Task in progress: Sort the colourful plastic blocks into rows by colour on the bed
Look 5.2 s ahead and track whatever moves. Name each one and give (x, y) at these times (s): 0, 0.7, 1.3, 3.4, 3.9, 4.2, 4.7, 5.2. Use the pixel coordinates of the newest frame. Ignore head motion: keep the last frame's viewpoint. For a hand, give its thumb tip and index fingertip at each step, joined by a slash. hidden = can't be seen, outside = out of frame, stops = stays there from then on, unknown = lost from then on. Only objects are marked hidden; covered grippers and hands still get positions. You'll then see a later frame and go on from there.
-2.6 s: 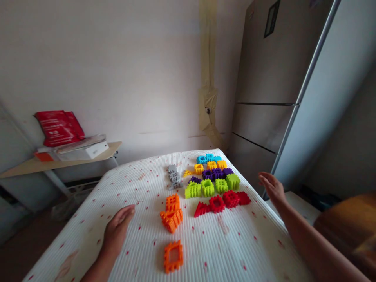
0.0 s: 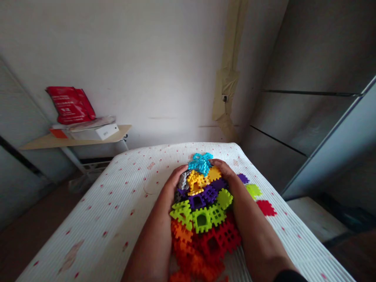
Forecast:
heap of colourful plastic blocks: (203, 208) (192, 225) (194, 222) (181, 245) (179, 257) (180, 253) (177, 234) (175, 230)
left hand: (188, 167)/(192, 167) (182, 167)/(189, 169) (156, 225)/(155, 203) (171, 189)/(166, 175) (154, 198)/(160, 193) outside/(141, 234) (147, 279)/(152, 238) (156, 219)/(153, 203)
right hand: (212, 163)/(209, 164) (189, 158)/(188, 161) (247, 194)/(250, 185) (174, 181)/(175, 180) (184, 202)/(178, 191) outside/(235, 239) (196, 261)/(197, 223) (183, 202)/(178, 184)

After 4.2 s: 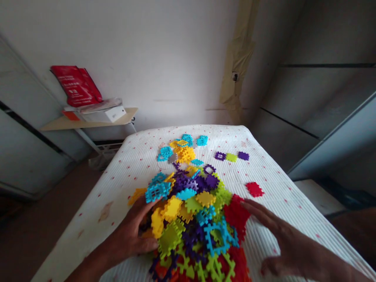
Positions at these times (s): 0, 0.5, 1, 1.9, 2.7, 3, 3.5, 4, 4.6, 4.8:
heap of colourful plastic blocks: (193, 213) (190, 201) (187, 196) (183, 194) (185, 189) (182, 183) (178, 186) (178, 191) (176, 193) (175, 193)
left hand: (157, 236)/(160, 197) (168, 229)/(169, 200) (171, 187)/(167, 175) (155, 162)/(152, 162) (189, 250)/(187, 207) (186, 218)/(182, 181) (166, 193)/(158, 182) (144, 166)/(139, 159) (154, 158)/(157, 157) (154, 154)/(156, 156)
right hand: (258, 256)/(243, 204) (208, 218)/(208, 190) (195, 174)/(190, 158) outside/(142, 277) (205, 229)/(206, 189) (193, 194)/(194, 169) (196, 169)/(195, 153) (222, 147)/(222, 146) (185, 160)/(185, 154) (178, 170)/(176, 165)

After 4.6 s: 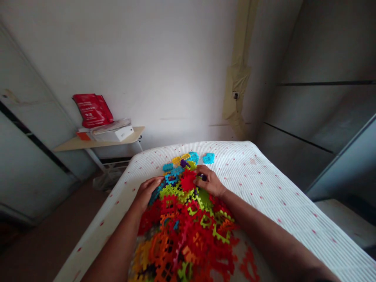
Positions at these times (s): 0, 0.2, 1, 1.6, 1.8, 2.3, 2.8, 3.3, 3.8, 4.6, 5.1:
heap of colourful plastic blocks: (185, 222) (184, 221) (185, 214) (184, 221) (183, 225) (184, 228) (179, 243) (183, 246) (179, 252) (180, 261) (180, 263)
left hand: (161, 180)/(164, 179) (162, 176)/(163, 177) (179, 162)/(175, 157) (174, 164)/(176, 164) (170, 166)/(173, 170) (167, 179)/(174, 181) (165, 189)/(174, 191) (186, 203)/(191, 202) (184, 184)/(193, 182) (129, 238)/(135, 217) outside
right hand: (194, 182)/(193, 175) (188, 194)/(185, 188) unknown

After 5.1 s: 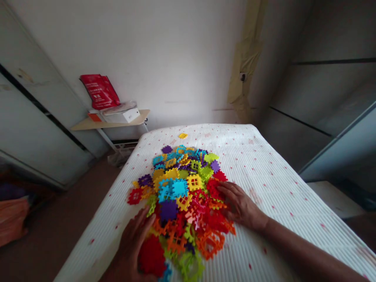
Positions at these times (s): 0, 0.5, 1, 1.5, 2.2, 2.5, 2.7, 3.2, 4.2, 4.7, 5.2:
heap of colourful plastic blocks: (183, 202) (183, 202) (186, 200) (188, 201) (186, 181) stops
yellow square block: hidden hidden hidden hidden (166, 171) (180, 172) (184, 174) (192, 179) (248, 135) (248, 136) (245, 137)
left hand: (160, 273)/(153, 218) (174, 236)/(165, 204) (174, 226)/(171, 203) (153, 180)/(153, 175) (168, 167)/(163, 170) (175, 172)/(173, 171) (181, 175)/(178, 174) (189, 177)/(184, 177) unknown
right hand: (224, 209)/(218, 188) (215, 193)/(210, 177) (214, 179)/(214, 165) (218, 178)/(216, 168) (217, 178)/(215, 168) (217, 177)/(214, 169) (205, 186)/(202, 175) (192, 190)/(193, 168) (252, 139)/(248, 133) (248, 139)/(249, 133) (243, 140)/(248, 134)

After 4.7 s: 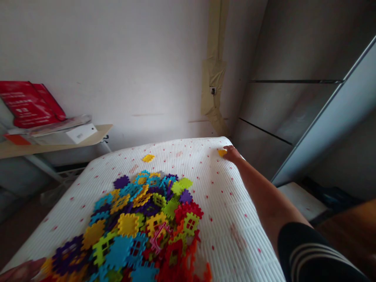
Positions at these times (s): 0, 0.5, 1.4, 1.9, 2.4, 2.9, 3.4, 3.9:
lime green square block: (182, 186) (182, 186) (179, 188) (200, 180) (230, 174) (230, 163) (229, 165) (228, 165)
right hand: (223, 155)/(224, 148) (218, 157)/(222, 149) (178, 193)/(175, 186) (201, 177)/(199, 173) (227, 180)/(226, 171) (232, 168)/(227, 161) (230, 169)/(225, 165) (228, 170)/(223, 165)

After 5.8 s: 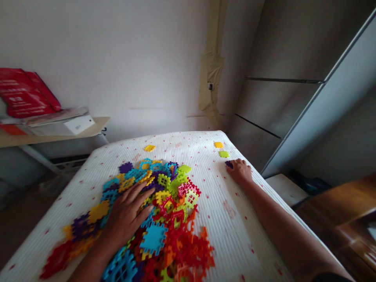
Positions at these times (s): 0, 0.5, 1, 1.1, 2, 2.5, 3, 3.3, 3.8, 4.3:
purple hollow frame block: hidden hidden (177, 174) (184, 174) (202, 183) stops
purple square block: hidden hidden hidden (183, 167) (183, 167) (186, 166) (207, 163) (210, 168) (213, 165) (231, 161)
right hand: (227, 167)/(229, 165) (214, 169)/(212, 167) (182, 177)/(177, 177) (191, 174)/(187, 174) (208, 181)/(205, 186) (186, 171)/(184, 164) (205, 157)/(208, 163) (213, 162)/(213, 160) (217, 170)/(211, 159) (236, 166)/(227, 157)

